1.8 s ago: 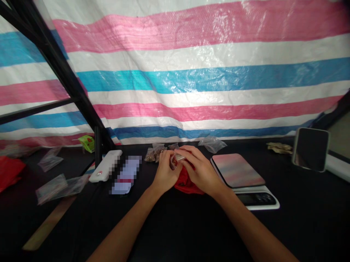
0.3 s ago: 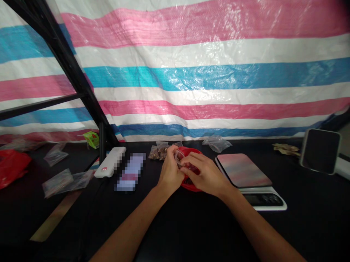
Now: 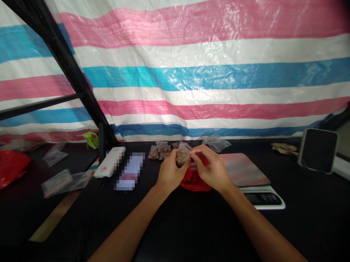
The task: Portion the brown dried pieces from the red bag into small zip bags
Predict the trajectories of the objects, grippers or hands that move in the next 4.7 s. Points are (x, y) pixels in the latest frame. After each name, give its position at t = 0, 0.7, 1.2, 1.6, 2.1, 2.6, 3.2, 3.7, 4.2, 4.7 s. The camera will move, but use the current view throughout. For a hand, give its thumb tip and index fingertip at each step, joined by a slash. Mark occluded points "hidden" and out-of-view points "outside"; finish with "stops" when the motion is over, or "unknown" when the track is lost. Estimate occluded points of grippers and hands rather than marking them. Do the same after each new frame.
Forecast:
small clear zip bag: (182, 156) (203, 155) (192, 158) (193, 158) (195, 158) (195, 157) (194, 158) (195, 157) (195, 158) (225, 150)
left hand: (188, 160)/(183, 153) (181, 166)/(186, 161) (177, 163)/(183, 160) (175, 161)/(180, 158) (176, 161)/(180, 159) (176, 160)/(180, 157) (182, 160)/(185, 160) (179, 161)/(183, 159) (181, 161)/(183, 162) (175, 160)/(179, 158)
right hand: (194, 156)/(191, 155) (208, 143)/(209, 140) (189, 163)/(189, 153) (196, 161)/(187, 152) (194, 160)/(188, 146) (196, 158)/(187, 147) (194, 162)/(186, 149) (194, 160)/(186, 148) (196, 162)/(187, 147) (223, 150)/(218, 147)

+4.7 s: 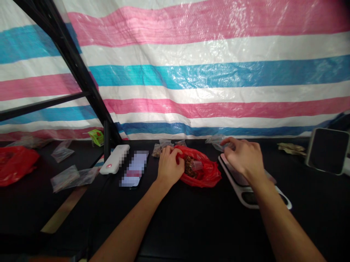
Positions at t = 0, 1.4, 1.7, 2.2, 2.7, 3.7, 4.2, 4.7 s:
red plastic bag of brown dried pieces: (199, 169) (205, 174) (206, 174) (208, 179) (201, 183) stops
small clear zip bag: (229, 148) (244, 165) (244, 165) (243, 165) (196, 157) (190, 160) stops
left hand: (179, 157)/(183, 156) (188, 168)/(195, 159) (184, 169)/(194, 162) (191, 160)/(194, 165) (198, 165)/(198, 156) (188, 152)/(191, 155) (190, 154)/(189, 159) (190, 155)/(191, 156)
right hand: (227, 149)/(222, 145) (266, 143)/(253, 138) (250, 144)/(240, 141) (228, 153)/(227, 145) (197, 155)/(202, 158) (195, 153)/(196, 143) stops

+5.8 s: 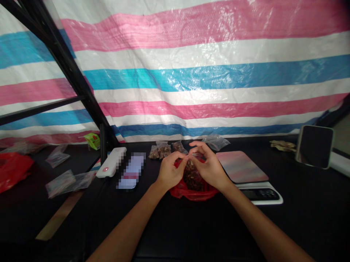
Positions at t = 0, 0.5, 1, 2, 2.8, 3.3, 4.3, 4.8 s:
red plastic bag of brown dried pieces: (194, 183) (194, 183) (194, 183) (194, 181) (196, 180) (195, 182) (200, 173) (200, 174)
small clear plastic scoop cup: (198, 175) (198, 175) (198, 175) (198, 175) (198, 175) (199, 175) (200, 167) (199, 166)
small clear zip bag: (189, 163) (200, 148) (194, 146) stops
small clear zip bag: hidden hidden hidden (211, 142) (204, 134) (163, 147) (173, 153) (173, 154)
left hand: (187, 159)/(188, 162) (182, 153)/(184, 147) (183, 156)/(188, 155) (181, 157)/(185, 160) (181, 151)/(184, 155) (171, 141)/(174, 144) (178, 164)/(178, 157) unknown
right hand: (189, 156)/(190, 145) (203, 142)/(206, 142) (212, 143)/(210, 147) (194, 153)/(197, 165) (211, 137)/(208, 136) (195, 169)/(190, 169) (199, 172)/(197, 170) (204, 170)/(198, 167)

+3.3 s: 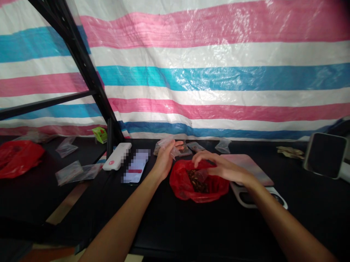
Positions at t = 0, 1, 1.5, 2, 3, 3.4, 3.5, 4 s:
red plastic bag of brown dried pieces: (199, 181) (204, 172) (206, 173) (207, 174) stops
small clear plastic scoop cup: (202, 175) (204, 167) (203, 166) (204, 164) (199, 155) (195, 159) stops
small clear zip bag: (168, 145) (178, 151) (178, 152) (178, 153) (177, 151) (183, 160) stops
left hand: (177, 140)/(179, 142) (182, 162)/(182, 155) unknown
right hand: (200, 168)/(194, 168) (202, 172)/(201, 170) (207, 171)/(202, 167) (206, 167)/(198, 165) (201, 161)/(199, 154) (195, 164)/(195, 157) (193, 165)/(194, 158) (195, 162)/(191, 158)

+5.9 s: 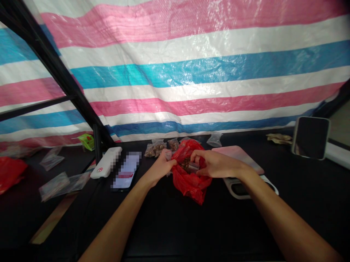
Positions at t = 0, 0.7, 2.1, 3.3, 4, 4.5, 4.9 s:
red plastic bag of brown dried pieces: (191, 171) (191, 164) (187, 165) (186, 171) (188, 167) (189, 159) (187, 161)
small clear plastic scoop cup: (193, 167) (196, 159) (191, 160) (179, 155) (192, 146) (195, 134) (191, 146)
left hand: (180, 162)/(176, 157) (179, 162)/(178, 158) (180, 159)/(179, 153) (183, 157)/(179, 156) (181, 159)/(173, 154) (174, 156)/(170, 155) (173, 158)/(170, 154)
right hand: (198, 173)/(193, 165) (203, 166)/(193, 161) (195, 165)/(187, 159) (188, 156)/(176, 152) (192, 148)/(192, 142) (197, 138)/(198, 130) (194, 148)/(189, 140)

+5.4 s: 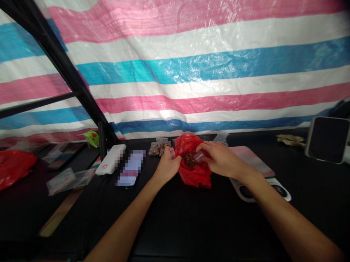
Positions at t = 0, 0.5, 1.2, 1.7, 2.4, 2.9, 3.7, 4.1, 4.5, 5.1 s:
red plastic bag of brown dried pieces: (193, 162) (192, 162) (190, 163) (189, 160) (189, 161) (198, 169) (194, 164) stops
small clear plastic scoop cup: (199, 156) (196, 157) (193, 165) (193, 161) (196, 156) (184, 155) (198, 155) (198, 160) (195, 160) (194, 156)
small clear zip bag: (171, 154) (171, 153) (170, 152) (168, 155) (167, 150) (179, 158) (171, 154) (175, 157) stops
right hand: (205, 157)/(196, 154) (201, 162)/(196, 159) (201, 169)/(192, 164) (198, 169)/(193, 164) (196, 163)/(195, 156) (192, 157)/(182, 154) (204, 156)/(196, 153) (204, 162)/(198, 157) (198, 166)/(197, 159) (199, 160)/(195, 155)

